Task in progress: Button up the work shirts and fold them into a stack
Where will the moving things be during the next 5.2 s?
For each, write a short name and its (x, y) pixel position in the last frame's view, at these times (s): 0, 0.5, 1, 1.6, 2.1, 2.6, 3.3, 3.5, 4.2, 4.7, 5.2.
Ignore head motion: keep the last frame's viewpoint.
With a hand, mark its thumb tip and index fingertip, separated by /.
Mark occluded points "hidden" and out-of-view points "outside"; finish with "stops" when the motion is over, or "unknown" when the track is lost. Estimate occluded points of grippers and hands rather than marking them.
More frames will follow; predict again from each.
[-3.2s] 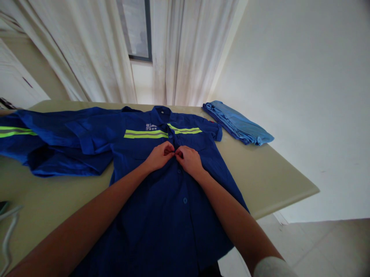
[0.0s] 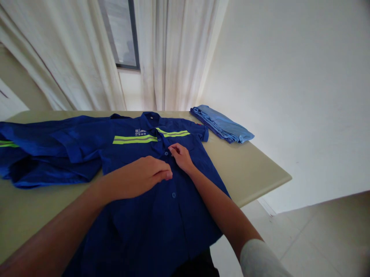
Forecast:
left hand: (169, 174)/(169, 181) (169, 170)/(170, 172) (168, 174)/(168, 171) (172, 169)/(171, 171) (173, 172)/(172, 172) (174, 173)/(171, 175) (173, 170)/(173, 173) (171, 169)/(172, 170) (172, 166)/(170, 168) stops
right hand: (171, 148)/(169, 149) (176, 170)/(176, 169) (174, 176)/(176, 169) (181, 165)/(176, 167) (181, 166)/(179, 169) (183, 168)/(182, 167) (177, 170)/(175, 172) (177, 167)/(175, 172) (175, 169)/(174, 171) stops

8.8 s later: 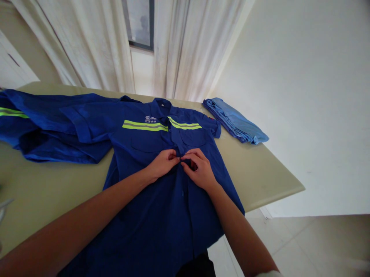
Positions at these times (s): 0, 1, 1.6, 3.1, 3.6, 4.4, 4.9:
dark blue work shirt with reflective stripes: (174, 170) (174, 169) (173, 173) (175, 176) (175, 177) (176, 181) (175, 181)
left hand: (182, 159)/(178, 161) (185, 161)/(181, 159) (182, 165)/(182, 158) (179, 174)/(180, 165) (184, 187)/(185, 188) (192, 189)/(193, 189) (194, 192)/(192, 191)
right hand: (183, 163)/(181, 160) (183, 161)/(184, 162) (183, 158)/(183, 161) (199, 198)/(190, 190) (195, 187)/(193, 186) (194, 191)/(195, 186) (200, 188)/(198, 189)

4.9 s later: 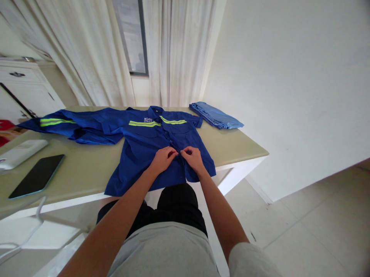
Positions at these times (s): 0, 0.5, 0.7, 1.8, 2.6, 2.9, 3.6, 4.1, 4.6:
dark blue work shirt with reflective stripes: (165, 148) (165, 150) (165, 150) (165, 150) (164, 148) (164, 149) (165, 150) (164, 139) (164, 150)
left hand: (177, 154)/(177, 155) (176, 156)/(177, 156) (176, 156)/(177, 158) (174, 155)/(174, 153) (177, 157)/(176, 155) (176, 155)/(176, 156) (104, 188)/(109, 181) (109, 129)/(116, 126) (110, 191)/(123, 177)
right hand: (181, 151)/(181, 154) (180, 154)/(181, 153) (180, 155)/(181, 155) (178, 157)/(176, 157) (178, 153)/(179, 155) (179, 152)/(179, 154) (202, 178)/(207, 159) (216, 138)/(215, 134) (218, 171)/(211, 158)

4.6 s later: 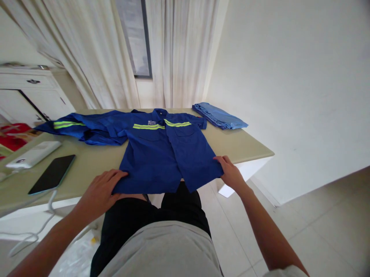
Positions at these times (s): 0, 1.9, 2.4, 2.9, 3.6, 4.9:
dark blue work shirt with reflective stripes: (168, 151) (167, 150) (166, 150) (167, 148) (165, 140) (168, 143)
left hand: (117, 190)/(128, 177) (163, 121)/(161, 116) (164, 124)/(161, 123) (162, 117)/(160, 115) (160, 133)/(160, 129) unknown

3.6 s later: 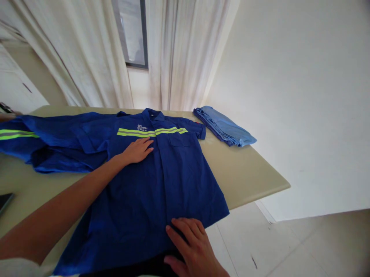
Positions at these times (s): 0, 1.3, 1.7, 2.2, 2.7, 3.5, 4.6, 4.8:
dark blue work shirt with reflective stripes: (157, 169) (162, 174) (163, 173) (161, 169) (161, 174) (161, 174) (163, 177) (164, 179)
right hand: (171, 249)/(167, 227) (214, 205)/(212, 182) (150, 162)/(156, 148) (151, 163)/(155, 149) (151, 162)/(155, 149) (152, 162)/(155, 150) stops

